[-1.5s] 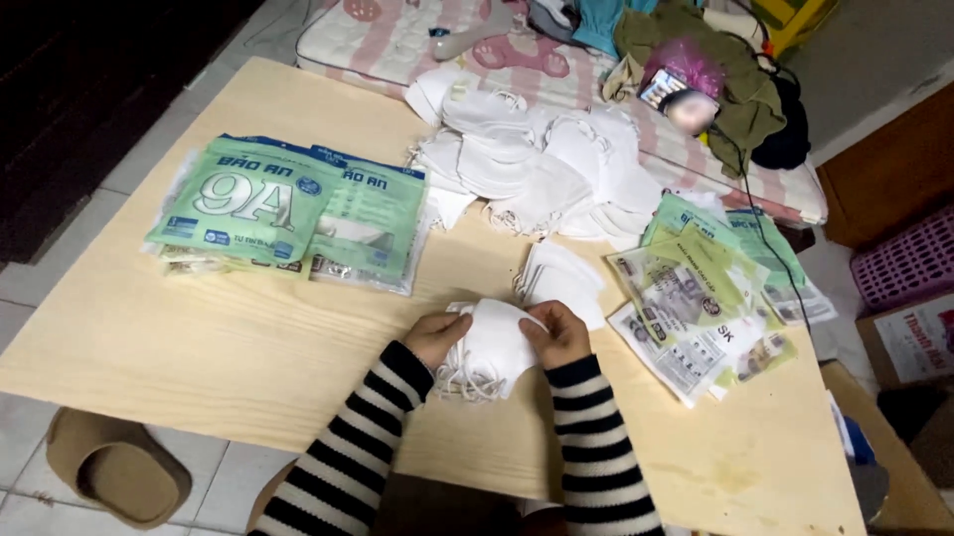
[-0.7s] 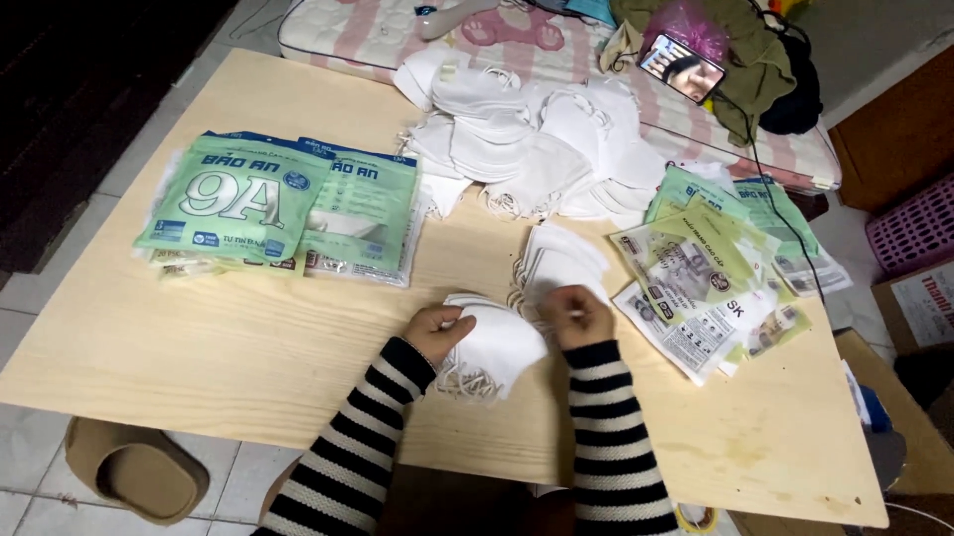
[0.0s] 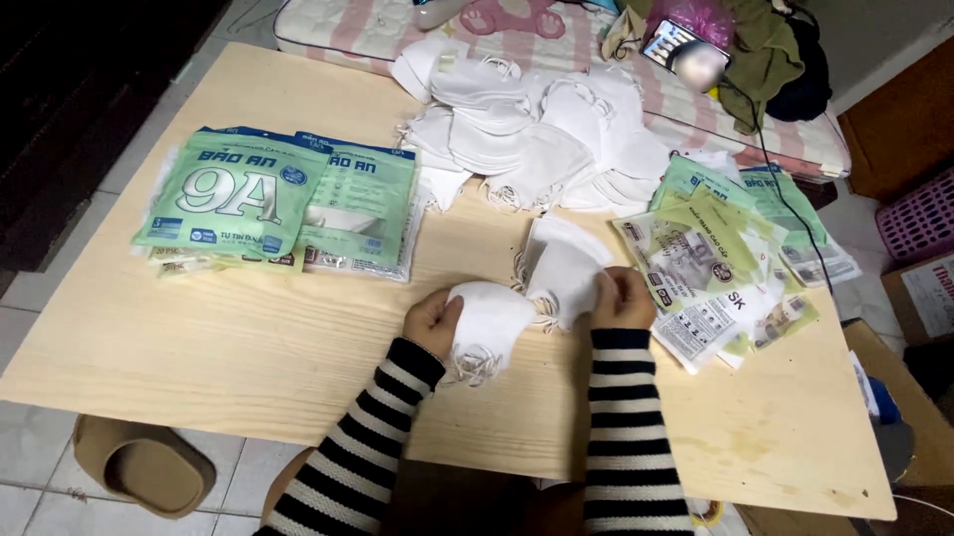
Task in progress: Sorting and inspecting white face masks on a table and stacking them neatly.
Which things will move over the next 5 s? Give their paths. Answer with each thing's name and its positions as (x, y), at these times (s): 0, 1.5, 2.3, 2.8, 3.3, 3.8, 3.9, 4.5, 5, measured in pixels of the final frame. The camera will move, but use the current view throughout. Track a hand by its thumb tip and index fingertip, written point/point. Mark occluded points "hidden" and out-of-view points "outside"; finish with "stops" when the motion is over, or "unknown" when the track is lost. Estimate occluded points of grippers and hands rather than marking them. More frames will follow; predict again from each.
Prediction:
white face mask: (568, 275) (562, 273) (561, 269) (560, 270) (567, 279) (520, 321) (510, 323) (502, 326) (497, 331)
left hand: (456, 295)/(465, 287) (473, 306)/(483, 301) (473, 307)/(483, 307) (474, 308)/(483, 307) (474, 307)/(482, 307) (468, 299)/(474, 297) (469, 297)/(480, 297) (470, 300)/(478, 298) (471, 307)/(476, 307)
right hand: (598, 274)/(602, 274) (566, 290)/(601, 263) (572, 290)/(594, 267) (571, 294)/(592, 268) (582, 278)/(590, 272) (528, 310)/(543, 305) (522, 313)/(539, 307) (571, 286)/(577, 283) (575, 290)/(598, 274)

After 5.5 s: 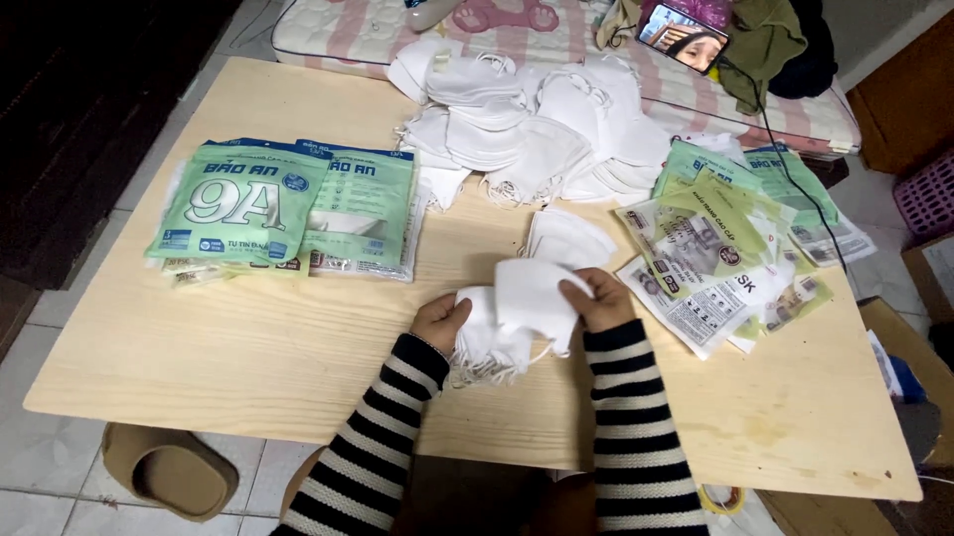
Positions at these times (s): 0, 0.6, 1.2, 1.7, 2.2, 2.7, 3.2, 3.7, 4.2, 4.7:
stack of white face masks: (486, 337) (499, 328) (432, 276) (434, 275) (433, 276) (473, 307) (482, 321) (478, 324) (488, 329) (488, 330)
white face mask: (537, 299) (502, 318) hidden hidden hidden hidden hidden hidden hidden hidden
small bunch of white face masks: hidden hidden (478, 330) (477, 329) (480, 328) (558, 287) (554, 290) (572, 285) stops
white face mask: hidden hidden hidden hidden hidden hidden (561, 277) (522, 317) (503, 321) (494, 321)
left hand: (469, 298)/(476, 296) (470, 296)/(476, 292) (394, 259)/(407, 256) (395, 262)/(407, 258) (396, 264)/(406, 260) (437, 278)/(443, 276) (461, 289)/(467, 280) (456, 287)/(463, 278) (470, 294)/(476, 283) (461, 301)/(466, 287)
right hand: (557, 277)/(567, 273) (530, 292)/(535, 296) (475, 327)/(502, 288) (472, 332)/(497, 294) (487, 329)/(503, 296) (573, 292)/(597, 257) (574, 292)/(588, 262) (536, 303)/(541, 288) (512, 307)/(518, 299) (560, 275)/(581, 259)

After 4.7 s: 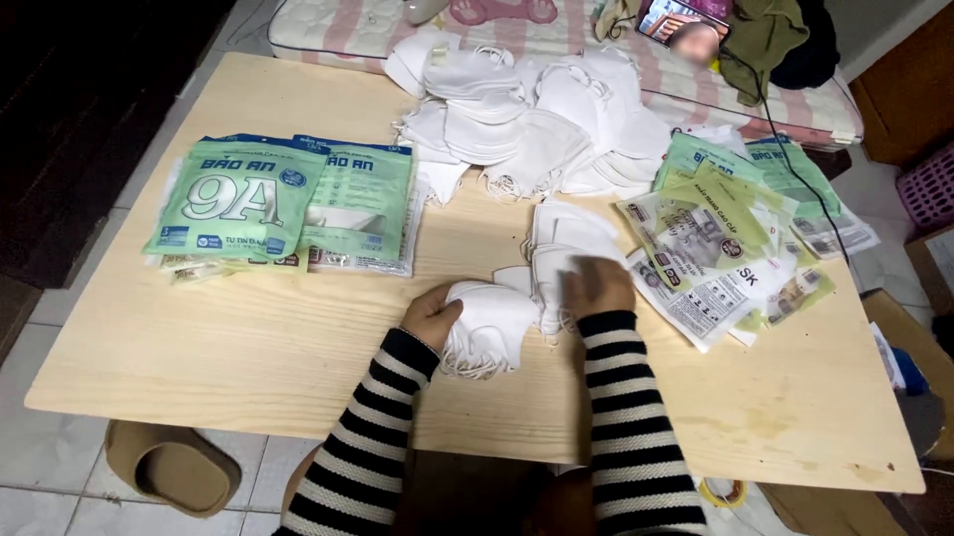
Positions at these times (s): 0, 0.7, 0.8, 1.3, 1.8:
white face mask: (563, 275) (565, 277) (567, 278) (510, 320) (485, 325)
left hand: (461, 296)/(466, 282) (462, 305)/(477, 285) (462, 306)/(477, 288) (480, 293)/(475, 288) (464, 297)/(463, 295)
right hand: (561, 269)/(582, 253) (588, 281)/(602, 261) (597, 267)/(603, 260) (526, 296)/(531, 285) (571, 288)/(597, 254)

